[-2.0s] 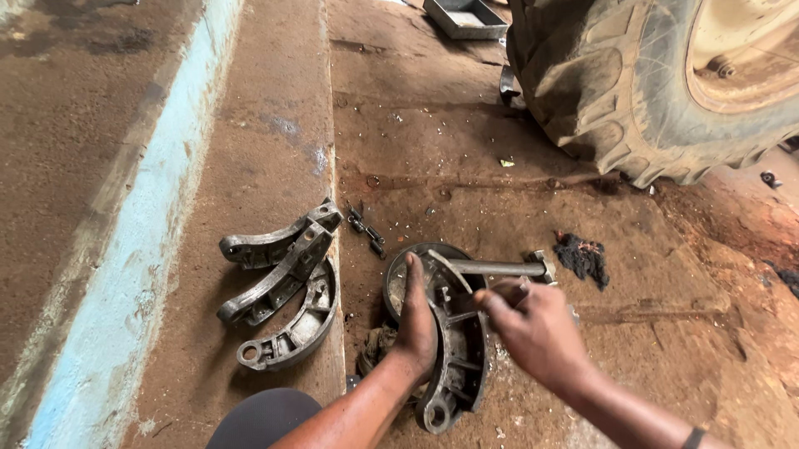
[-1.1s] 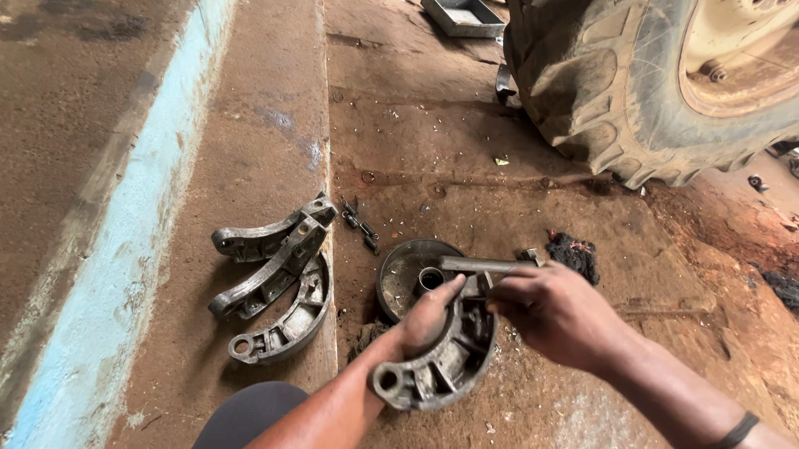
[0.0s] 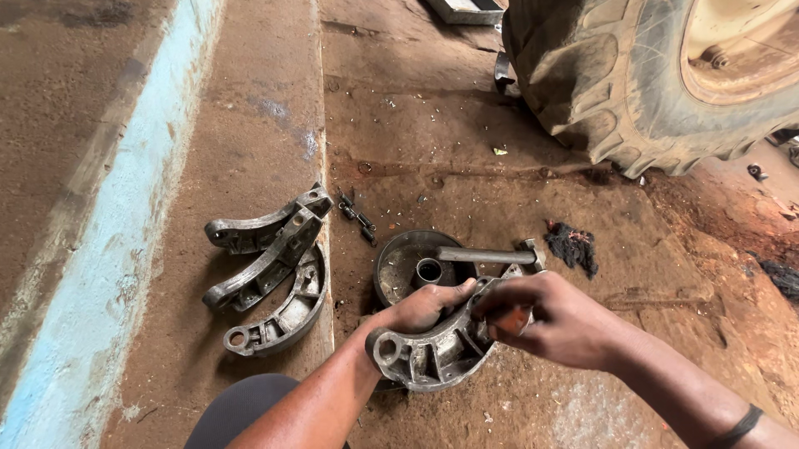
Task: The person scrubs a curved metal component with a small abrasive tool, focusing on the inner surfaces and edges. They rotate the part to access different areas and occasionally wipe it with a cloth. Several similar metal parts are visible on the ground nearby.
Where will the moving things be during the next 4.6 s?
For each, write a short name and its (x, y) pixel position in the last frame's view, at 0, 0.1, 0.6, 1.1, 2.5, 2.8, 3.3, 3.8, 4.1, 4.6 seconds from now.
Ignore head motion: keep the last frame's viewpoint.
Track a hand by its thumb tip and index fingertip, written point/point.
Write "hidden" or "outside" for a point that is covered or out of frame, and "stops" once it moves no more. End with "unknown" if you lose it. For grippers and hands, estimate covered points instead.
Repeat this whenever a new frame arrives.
curved metal brake shoe: (449, 348) (448, 348) (453, 347) (454, 329) (441, 332) stops
flat rusty scraper blade: (507, 318) (514, 303) (496, 295) (498, 279) (502, 275) (504, 288) (498, 302) (501, 309) (500, 308) (490, 301)
left hand: (469, 280)/(483, 311) (465, 277)/(484, 306) (458, 264)/(484, 286) (448, 259)/(465, 270) (441, 257)/(478, 275) (450, 259)/(474, 269) (440, 256)/(468, 266) (446, 258)/(473, 275) (443, 258)/(469, 273) (442, 253)/(479, 266)
right hand: (489, 330)/(469, 318) (486, 322)/(476, 304) (484, 303)/(471, 299) (500, 273)/(492, 273) (486, 289)/(475, 282) (481, 305)/(476, 300) (487, 318)/(473, 305) (480, 316)/(473, 306) (478, 318)/(474, 314) (475, 307)/(464, 302)

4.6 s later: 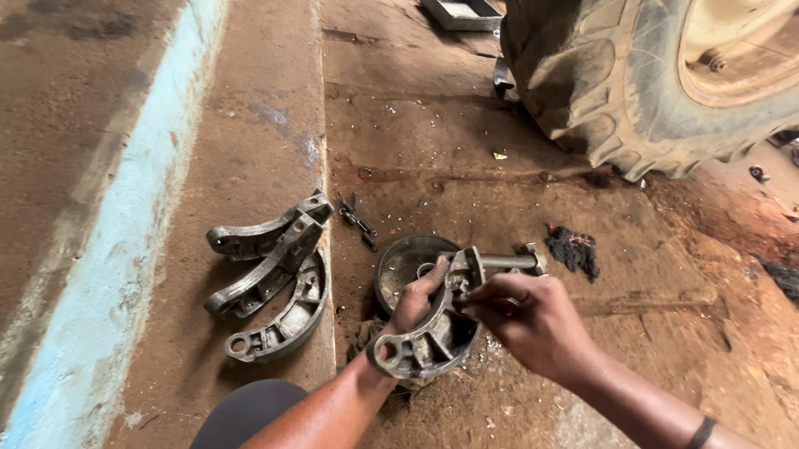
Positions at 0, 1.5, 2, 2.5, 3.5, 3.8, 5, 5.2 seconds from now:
curved metal brake shoe: (439, 328) (441, 335) (456, 343) (455, 347) (439, 347) (442, 338) (445, 337) (449, 343)
flat rusty scraper blade: (491, 302) (500, 296) (517, 281) (516, 291) (517, 295) (523, 279) (526, 263) (524, 271)
left hand: (443, 255)/(480, 268) (454, 263)/(480, 279) (462, 268)/(489, 293) (467, 276)/(489, 307) (473, 280)/(496, 322) (461, 269)/(486, 287) (450, 267)/(480, 290) (459, 271)/(480, 284)
right hand: (476, 308)/(465, 303) (476, 309)/(472, 311) (497, 286)/(501, 287) (502, 304)/(496, 292) (499, 313)/(491, 304) (499, 286)/(501, 291) (503, 270)/(507, 264) (503, 276)/(505, 268)

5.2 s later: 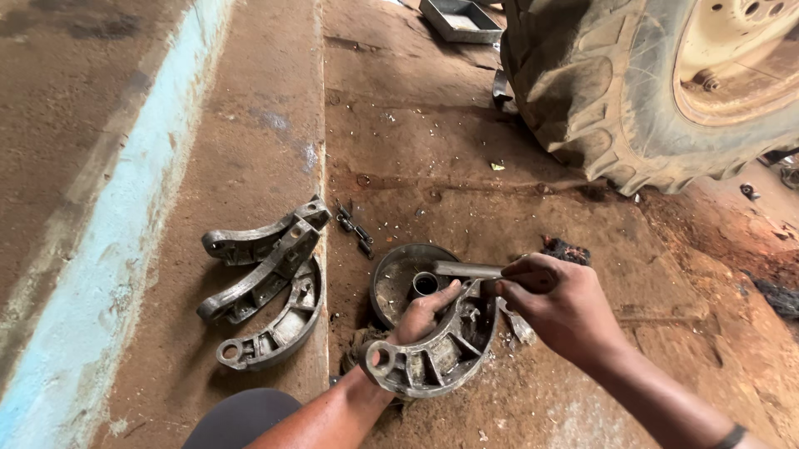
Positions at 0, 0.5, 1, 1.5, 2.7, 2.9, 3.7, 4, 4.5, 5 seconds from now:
flat rusty scraper blade: (522, 282) (515, 287) (517, 287) (522, 280) (515, 298) (516, 295) (514, 296) (517, 287) (487, 327) (485, 322)
right hand: (501, 286)/(503, 278) (498, 288)/(491, 281) (497, 293)/(490, 283) (506, 286)/(499, 275) (496, 305)/(489, 290) (495, 299)/(491, 298) (500, 306)/(490, 298) (501, 293)/(492, 285) (465, 332)/(456, 329) (473, 328)/(458, 317)

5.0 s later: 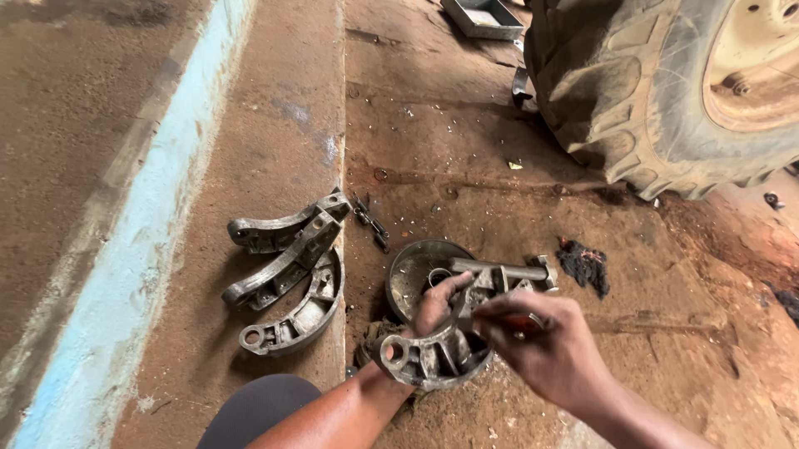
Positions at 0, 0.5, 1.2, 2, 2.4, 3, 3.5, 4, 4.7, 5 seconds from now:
curved metal brake shoe: (453, 342) (452, 340) (457, 341) (459, 340) (456, 334) (458, 316) (457, 312) (454, 308) (454, 322) (464, 336)
flat rusty scraper blade: (501, 323) (511, 318) (498, 340) (490, 334) (477, 336) (484, 338) (484, 347) (480, 351) (504, 308) (524, 299)
left hand: (467, 274)/(494, 288) (469, 273)/(495, 282) (472, 274)/(502, 291) (463, 271)/(488, 280) (461, 269)/(487, 283) (445, 263)/(466, 275) (437, 251)/(461, 260) (429, 250)/(456, 260) (439, 255)/(466, 269) (470, 273)/(478, 284)
right hand: (489, 329)/(474, 317) (500, 324)/(487, 306) (478, 340)/(467, 328) (480, 334)/(471, 324) (475, 333)/(464, 327) (470, 333)/(460, 316) (465, 335)/(458, 335) (460, 352)/(453, 344) (494, 314)/(486, 301) (501, 304)/(496, 302)

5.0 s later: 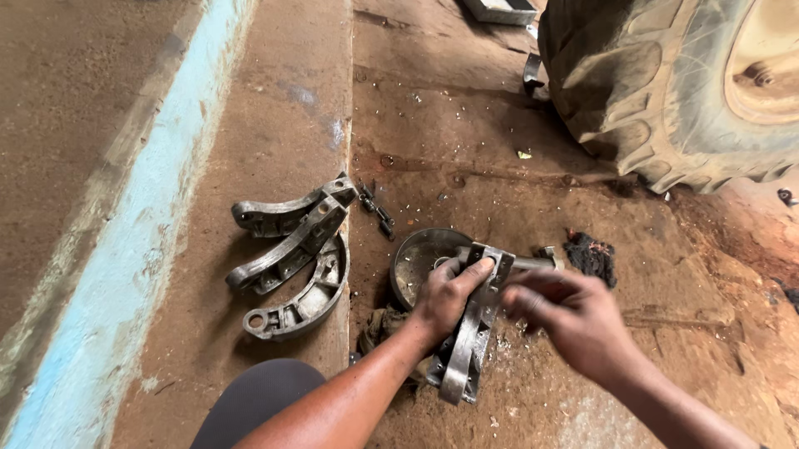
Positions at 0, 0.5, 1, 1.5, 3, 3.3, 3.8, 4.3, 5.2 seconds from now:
curved metal brake shoe: (472, 327) (477, 321) (473, 326) (487, 315) (483, 309) (487, 306) (487, 310) (487, 301) (491, 290)
flat rusty scraper blade: (534, 291) (542, 284) (510, 316) (516, 305) (516, 298) (522, 291) (533, 281) (530, 291) (528, 296)
left hand: (480, 263)/(487, 275) (478, 260)/(503, 287) (471, 266)/(460, 287) (486, 272)/(516, 294) (479, 261)/(510, 300) (478, 257)/(507, 300) (479, 254)/(511, 297) (476, 251)/(516, 283) (471, 242)/(511, 260)
right hand: (511, 295)/(505, 294) (531, 282)/(519, 282) (501, 311)/(498, 318) (501, 321)/(495, 308) (494, 313)/(486, 309) (500, 297)/(484, 299) (520, 289)/(515, 299) (510, 302)/(488, 292) (514, 302)/(506, 313)

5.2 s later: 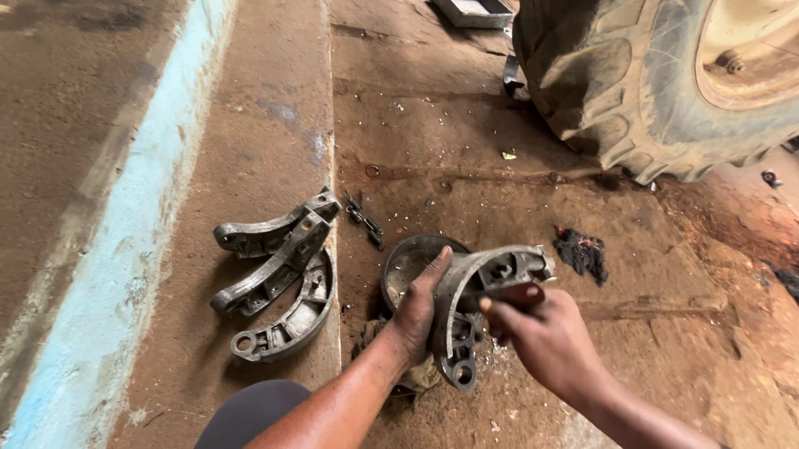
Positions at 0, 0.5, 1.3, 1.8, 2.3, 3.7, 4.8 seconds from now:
flat rusty scraper blade: (504, 297) (495, 299) (497, 309) (493, 306) (495, 304) (479, 328) (478, 316)
left hand: (444, 247)/(487, 262) (432, 247)/(478, 261) (461, 266)/(481, 296) (462, 267)/(484, 285) (453, 254)/(486, 276) (442, 244)/(491, 292) (442, 241)/(482, 277)
right hand: (491, 304)/(484, 316) (478, 307)/(473, 317) (479, 330)/(471, 328) (478, 317)/(477, 323) (484, 321)/(479, 317) (466, 338)/(452, 334) (476, 321)/(466, 323)

